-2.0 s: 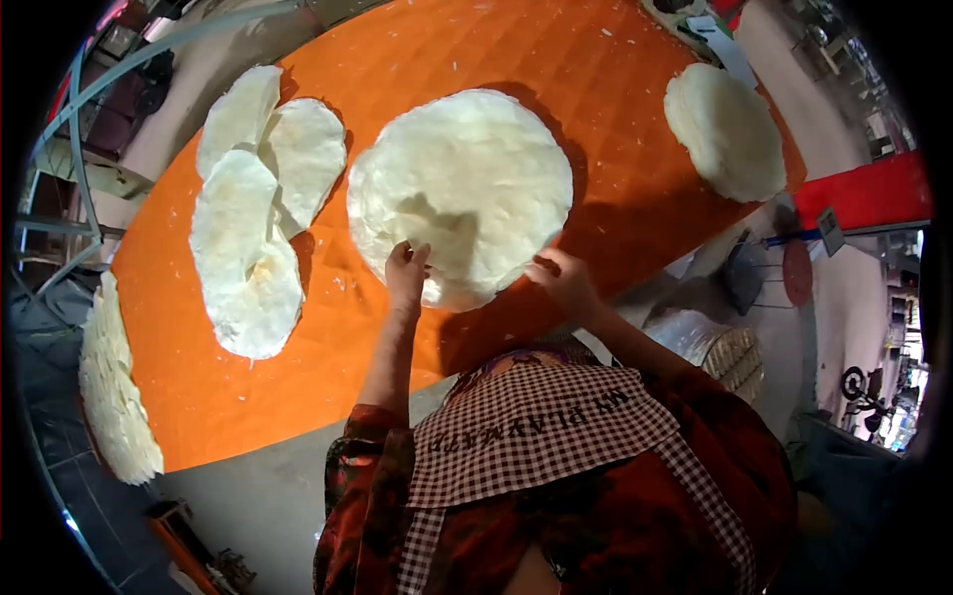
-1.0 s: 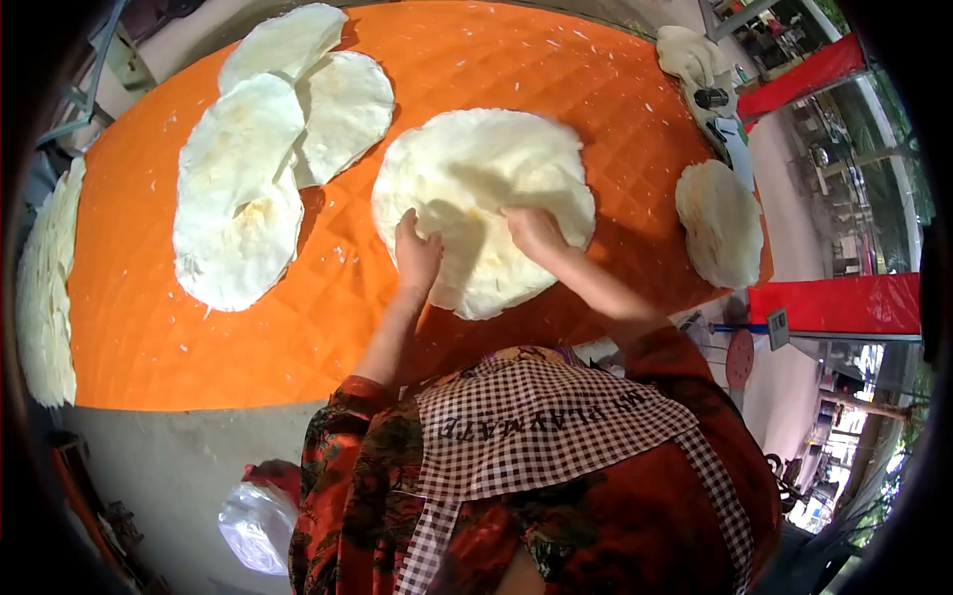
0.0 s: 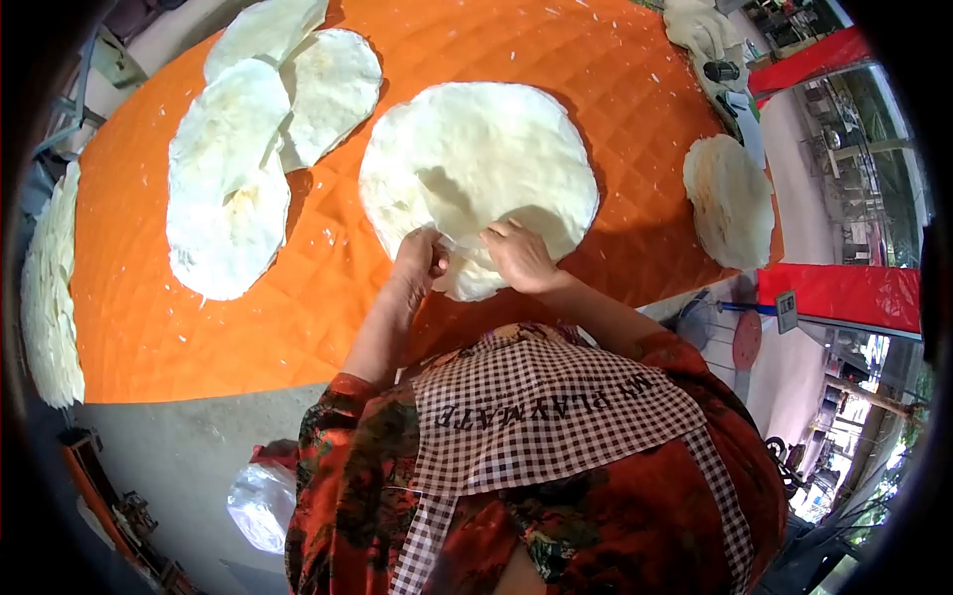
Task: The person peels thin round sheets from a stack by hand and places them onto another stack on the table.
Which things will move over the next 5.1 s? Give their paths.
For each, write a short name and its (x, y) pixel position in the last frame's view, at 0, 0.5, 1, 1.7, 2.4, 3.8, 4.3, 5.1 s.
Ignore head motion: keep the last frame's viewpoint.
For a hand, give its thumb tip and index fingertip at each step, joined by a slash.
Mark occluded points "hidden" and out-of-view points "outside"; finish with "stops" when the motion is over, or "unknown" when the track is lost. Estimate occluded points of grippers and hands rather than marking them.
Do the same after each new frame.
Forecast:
bunch of thin round white sheets: (481, 173) (472, 136) (483, 162) (476, 170) (474, 170) (532, 2) (508, 54) (469, 158)
left hand: (437, 233)/(444, 236) (462, 249)/(459, 237) (425, 256)/(410, 249) (432, 240)/(435, 233) (440, 233)/(437, 225) (437, 243)/(430, 242) (438, 245)/(431, 242) (442, 246)/(439, 237)
right hand: (498, 250)/(490, 239) (519, 170)/(517, 175) (496, 218)/(486, 221) (454, 233)/(463, 235) (440, 224)/(453, 208) (549, 13)/(523, 9) (536, 10)/(514, 16) (476, 250)/(480, 229)

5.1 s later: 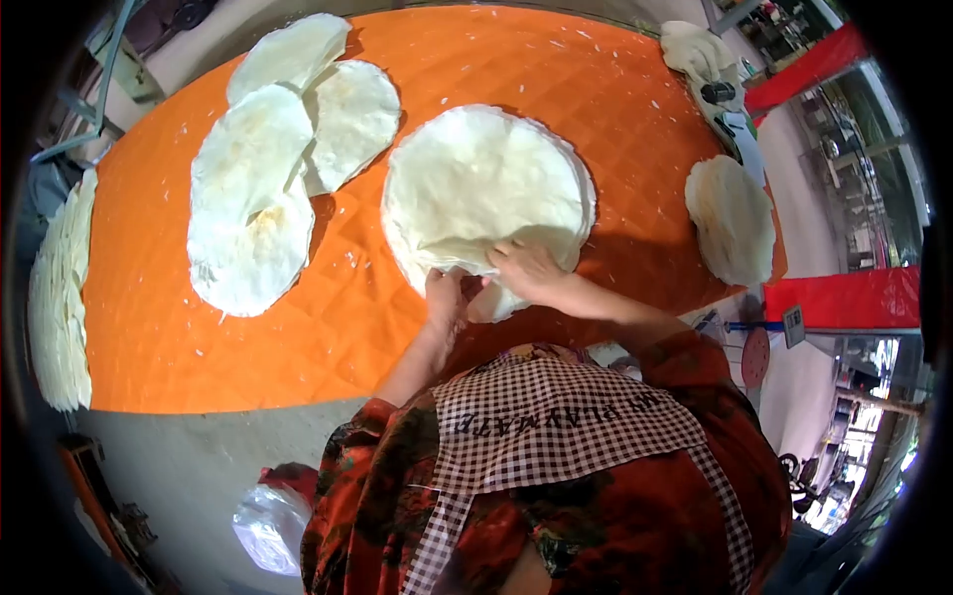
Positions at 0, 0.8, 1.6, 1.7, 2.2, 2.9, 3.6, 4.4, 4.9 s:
bunch of thin round white sheets: (485, 186) (524, 157) (514, 203) (520, 199) (581, 228) (767, 233) (810, 260) (732, 226) (725, 223)
left hand: (461, 269)/(458, 261) (452, 232)/(456, 217) (493, 252)/(491, 240) (484, 242)/(491, 236) (555, 212)/(548, 207) (697, 259)/(693, 249) (767, 284)/(764, 261) (746, 234)/(737, 227) (731, 220)/(722, 209)
right hand: (494, 272)/(496, 253) (628, 110)/(614, 105) (616, 201)/(601, 208) (624, 207)/(608, 205) (697, 252)/(685, 233) (830, 236)/(826, 222) (877, 267)/(872, 247) (781, 220)/(783, 210) (784, 263)/(772, 255)

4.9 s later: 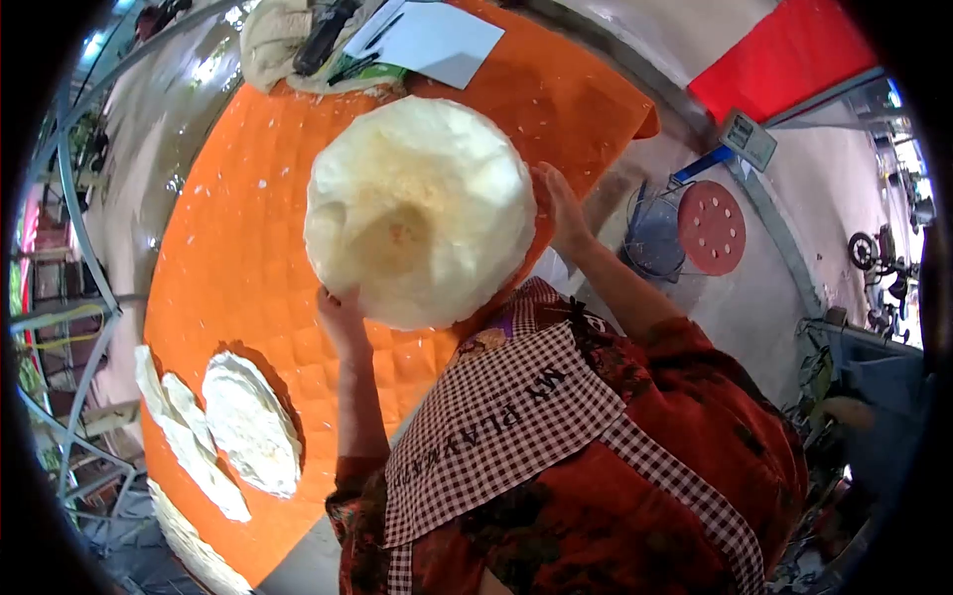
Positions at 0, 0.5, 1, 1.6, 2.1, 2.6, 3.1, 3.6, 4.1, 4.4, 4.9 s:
bunch of thin round white sheets: (420, 211) (395, 196) stops
bunch of thin round white sheets: (252, 424) (252, 424) (252, 424) (252, 424) (252, 424) (255, 427) (255, 423) (174, 416) (245, 420) (250, 424) (210, 434)
left hand: (347, 285)/(335, 276) (328, 277)/(306, 279) (386, 273)/(352, 247) (310, 472)/(310, 467) (304, 494)/(291, 488) (292, 493)/(286, 487) (278, 480)/(280, 472) (284, 470)/(287, 467) (275, 482)/(279, 480) (271, 480)/(274, 474) (279, 490)/(281, 486)
right hand: (555, 172)/(539, 164) (538, 150)/(535, 139) (455, 176)/(440, 136) (277, 445)/(264, 437) (289, 467)/(274, 467) (277, 466)/(269, 461) (268, 458)/(259, 463) (139, 446)/(139, 445) (249, 448)/(250, 450) (261, 460)/(252, 459) (188, 469)/(188, 475)

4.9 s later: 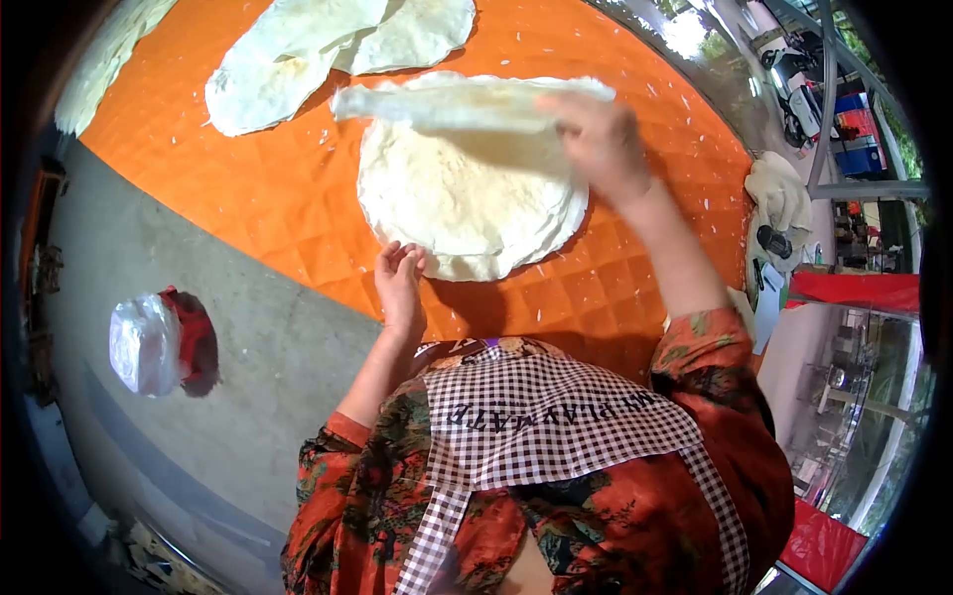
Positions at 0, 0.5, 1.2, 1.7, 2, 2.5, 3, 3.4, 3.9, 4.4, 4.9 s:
bunch of thin round white sheets: (474, 104) (461, 139) (462, 91) (466, 152) (463, 156) (458, 126) outside (484, 36) (467, 159) (466, 100) (467, 161)
left hand: (412, 252)/(401, 242) (417, 227)/(400, 224) (422, 217)/(420, 214) (431, 233)/(433, 221) (428, 229)/(431, 224) (459, 243)/(449, 232) (456, 239)/(448, 232) (420, 259)/(405, 246) (438, 247)/(437, 235) (396, 248)/(375, 239) (393, 242)/(388, 244)
right hand: (558, 121)/(536, 107) (525, 186)/(520, 180) (553, 85)/(543, 81) (496, 206)/(490, 201) (479, 230)/(475, 206) (510, 151)/(506, 151) outside (538, 108)/(530, 98) (487, 226)/(485, 216) (548, 136)/(528, 123) (505, 228)/(491, 220)

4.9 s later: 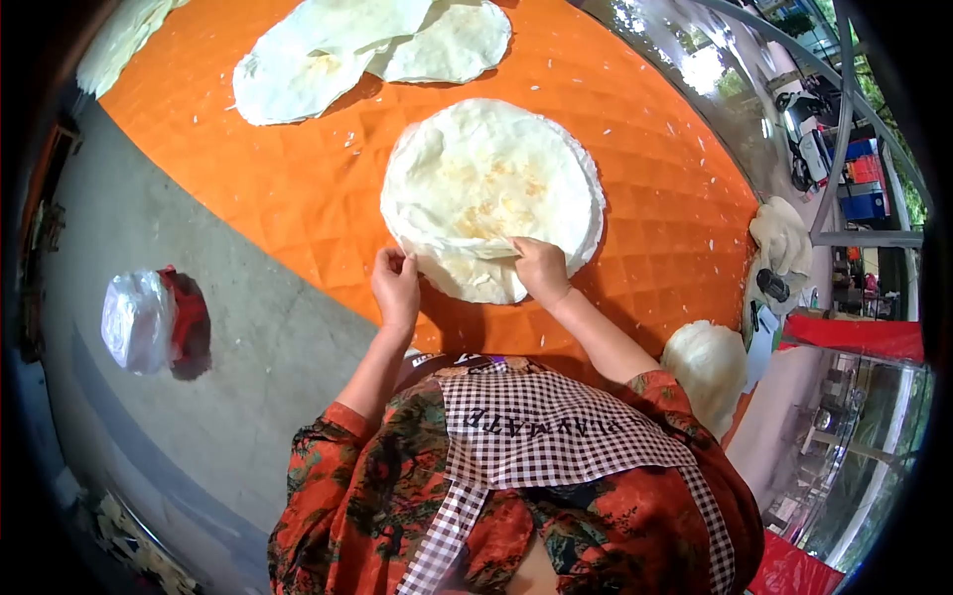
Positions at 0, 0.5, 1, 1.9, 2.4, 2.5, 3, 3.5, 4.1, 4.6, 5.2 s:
bunch of thin round white sheets: (488, 181) (488, 189) (485, 193) (524, 87) (485, 192) (486, 194) (487, 195) (487, 193) (490, 195) (482, 156) (498, 227)
left hand: (410, 254)/(405, 256) (434, 266)/(447, 259) (447, 275)/(456, 261) (419, 274)/(406, 267) (442, 271)/(446, 262) (443, 272)/(447, 261) (444, 272)/(448, 261) (444, 267)/(450, 255) (443, 267)/(450, 249) (411, 245)/(424, 240) (426, 252)/(423, 238)
right hand: (522, 253)/(510, 245) (513, 261)/(502, 251) (482, 289)/(486, 257) (545, 183)/(544, 166) (499, 267)/(494, 259) (499, 276)/(491, 262) (487, 286)/(489, 258) (492, 298)/(488, 251) (496, 280)/(494, 262) (531, 218)/(526, 209) (593, 222)/(582, 221)

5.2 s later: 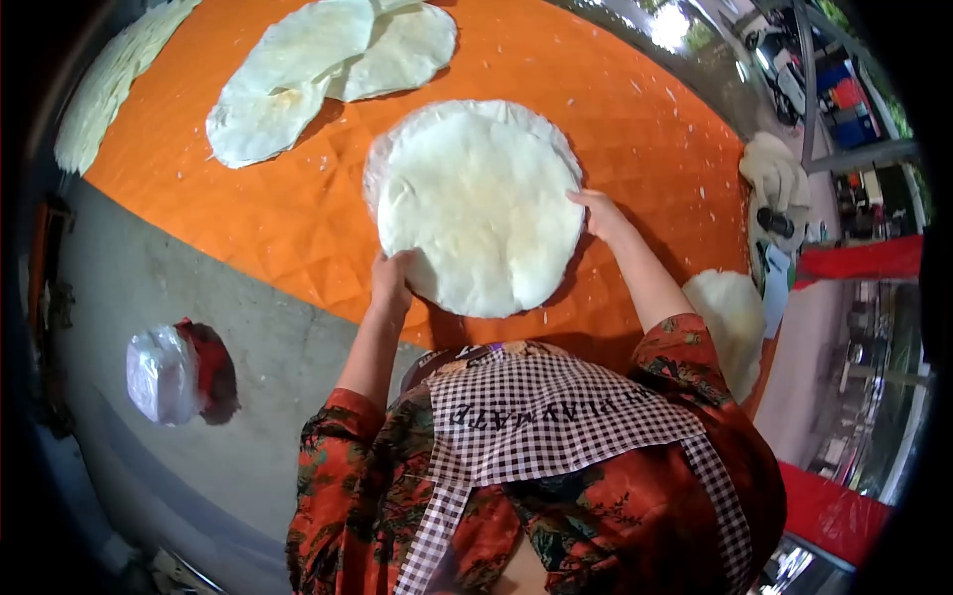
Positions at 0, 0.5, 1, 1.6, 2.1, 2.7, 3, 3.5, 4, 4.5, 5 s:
bunch of thin round white sheets: (479, 216) (483, 213) (693, 289) (716, 344) (723, 330) stops
thin round white sheets: hidden hidden (477, 182) (477, 182) (477, 182) (477, 182) (474, 185) (472, 119) (473, 180) (476, 121) (460, 179)
left hand: (411, 252)/(407, 240) (415, 251)/(410, 238) (659, 303)/(650, 271) (702, 351)/(702, 342) (696, 352)/(692, 331) (458, 289)/(452, 279) (425, 263)/(417, 248) (447, 258)/(445, 259) (447, 250)/(449, 247) (406, 252)/(394, 248) (421, 251)/(421, 244)
right hand: (569, 191)/(560, 192) (552, 213)/(569, 189) (764, 333)/(777, 318) (754, 384)/(755, 376) (765, 389)/(787, 384) (524, 290)/(531, 256) (474, 266)/(468, 229) (522, 142)/(512, 144) (474, 247)/(472, 233) (499, 182)/(485, 174) (458, 251)/(455, 238)

